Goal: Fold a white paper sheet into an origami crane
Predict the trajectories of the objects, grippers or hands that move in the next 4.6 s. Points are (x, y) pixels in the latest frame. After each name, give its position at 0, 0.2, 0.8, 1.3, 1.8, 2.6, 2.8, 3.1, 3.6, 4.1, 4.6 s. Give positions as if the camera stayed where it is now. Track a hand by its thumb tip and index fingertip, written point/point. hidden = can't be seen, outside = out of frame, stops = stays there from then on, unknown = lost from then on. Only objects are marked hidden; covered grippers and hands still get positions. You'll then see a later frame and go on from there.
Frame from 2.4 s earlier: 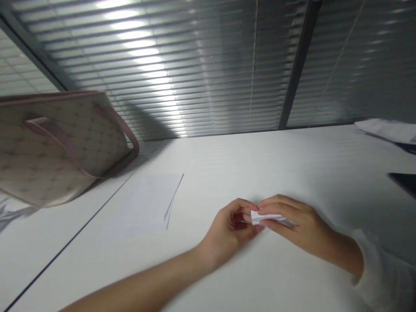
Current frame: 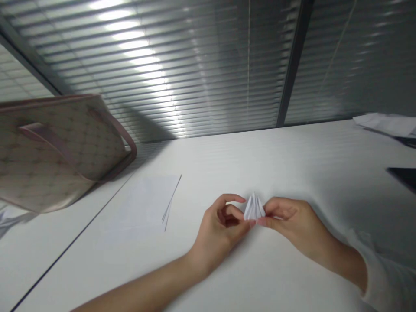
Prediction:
white paper origami crane: (254, 208) (253, 207) (256, 208) (260, 215) (260, 229) (254, 228) (254, 230) (254, 234) (255, 236) (255, 225) (253, 227)
left hand: (258, 222)/(248, 211) (263, 224)/(252, 220) (265, 226)/(253, 224) (265, 225)/(253, 232) (262, 219)/(258, 238) (253, 212)/(254, 228) (252, 213)/(254, 230) (254, 219)/(253, 235) (257, 226)/(255, 236) (252, 219)/(250, 231) (256, 218)/(253, 226)
right hand: (256, 221)/(261, 219) (254, 221)/(262, 221) (255, 216)/(261, 221) (254, 215)/(263, 225) (257, 212)/(264, 226) (260, 210)/(264, 223) (260, 210)/(263, 222) (261, 213)/(260, 220) (263, 221)/(267, 228) (265, 205)/(266, 220) (264, 218)/(266, 222)

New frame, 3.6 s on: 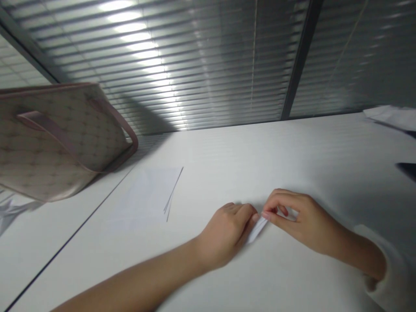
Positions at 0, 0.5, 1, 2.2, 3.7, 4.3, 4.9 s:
white paper origami crane: (257, 229) (257, 217) (255, 219) (255, 229) (255, 226) (257, 208) (251, 201)
left hand: (259, 218)/(256, 228) (254, 211)/(252, 223) (258, 211)/(255, 218) (272, 233)/(255, 228) (274, 230)/(252, 227) (260, 205)/(252, 224) (257, 206)/(244, 199)
right hand: (265, 214)/(269, 221) (268, 198)/(268, 213) (266, 211)/(268, 215) (262, 215)/(263, 218) (261, 211)/(262, 220) (259, 201)/(262, 208) (258, 201)/(254, 203)

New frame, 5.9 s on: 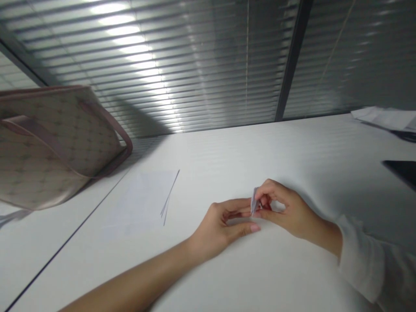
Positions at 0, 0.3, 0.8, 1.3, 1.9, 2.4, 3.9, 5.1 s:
white paper origami crane: (254, 202) (258, 203) (254, 204) (254, 205) (251, 203) (251, 204) (249, 195) (248, 195)
left hand: (263, 228)/(268, 206) (258, 224)/(254, 196) (255, 214)/(252, 198) (245, 200)/(242, 204) (249, 205)/(241, 206) (250, 205)/(251, 215) (242, 189)/(244, 207) (242, 188)/(244, 204)
right hand: (254, 212)/(257, 206) (254, 213)/(261, 206) (258, 207)/(257, 206) (262, 202)/(254, 206) (260, 207)/(254, 206) (252, 202)/(262, 216) (256, 190)/(257, 206) (256, 190)/(257, 205)

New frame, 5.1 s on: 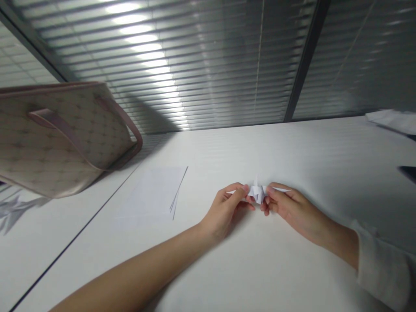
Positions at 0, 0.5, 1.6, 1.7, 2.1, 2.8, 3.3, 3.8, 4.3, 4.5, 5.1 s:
white paper origami crane: (257, 193) (258, 193) (254, 193) (255, 193) (255, 198) (258, 204) (262, 207) (258, 198) (259, 198) (257, 197) (255, 202)
left hand: (252, 185)/(254, 202) (253, 187)/(252, 202) (262, 198)/(256, 192) (261, 198)/(256, 191) (262, 204)/(254, 193) (270, 215)/(256, 199) (269, 212)/(260, 203) (258, 215)/(261, 192) (266, 224)/(272, 195) (266, 205)/(270, 194) (267, 204)/(264, 195)
right hand: (266, 189)/(267, 204) (266, 188)/(265, 205) (263, 193)/(261, 207) (262, 194)/(260, 207) (268, 193)/(265, 194) (266, 213)/(266, 215) (268, 200)/(270, 206) (270, 194)/(272, 199) (270, 196)/(273, 204) (266, 197)/(267, 204) (262, 201)/(259, 207)

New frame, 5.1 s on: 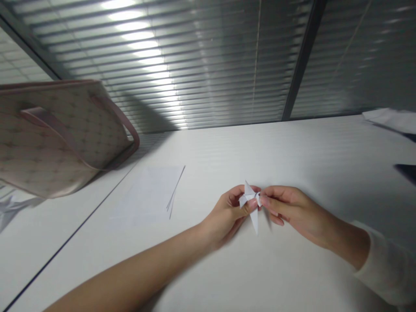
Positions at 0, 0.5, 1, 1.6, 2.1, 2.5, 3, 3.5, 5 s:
white paper origami crane: (251, 200) (252, 199) (252, 200) (255, 203) (256, 204) (255, 207) (254, 207) (254, 209) (253, 211)
left hand: (263, 202)/(261, 194) (263, 203)/(259, 194) (261, 203)/(260, 195) (261, 202)/(264, 203) (265, 204)/(265, 205) (271, 212)/(262, 208) (271, 213)/(260, 207) (273, 212)/(259, 211) (268, 203)/(261, 213)
right hand: (259, 199)/(256, 206) (257, 199)/(258, 208) (262, 202)/(261, 198) (270, 205)/(260, 204) (269, 206)/(267, 208) (270, 203)/(268, 207) (265, 201)/(265, 205) (268, 201)/(268, 207) (265, 200)/(267, 207)

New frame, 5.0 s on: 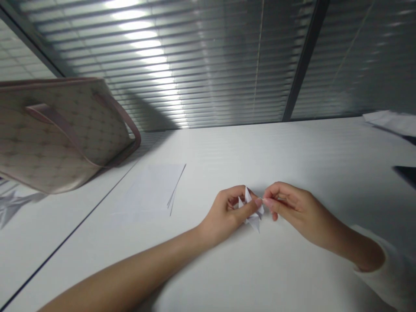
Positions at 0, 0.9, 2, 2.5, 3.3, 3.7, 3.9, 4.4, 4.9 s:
white paper origami crane: (252, 210) (253, 212) (266, 193) (259, 182) (255, 181) (261, 193) stops
left hand: (267, 201)/(260, 212) (273, 209)/(266, 215) (261, 201)/(254, 215) (245, 181)/(242, 189) (241, 181)/(238, 186) (250, 187)/(247, 195) (250, 187)/(243, 196) (251, 190)/(247, 197) (249, 189)/(244, 194)
right hand: (264, 199)/(266, 206) (266, 198)/(268, 210) (279, 177)/(286, 183) (279, 175)/(281, 181) (275, 180)/(279, 188) (264, 195)/(263, 185) (264, 195)/(267, 190) (265, 193)/(266, 190) (266, 190)/(270, 183)

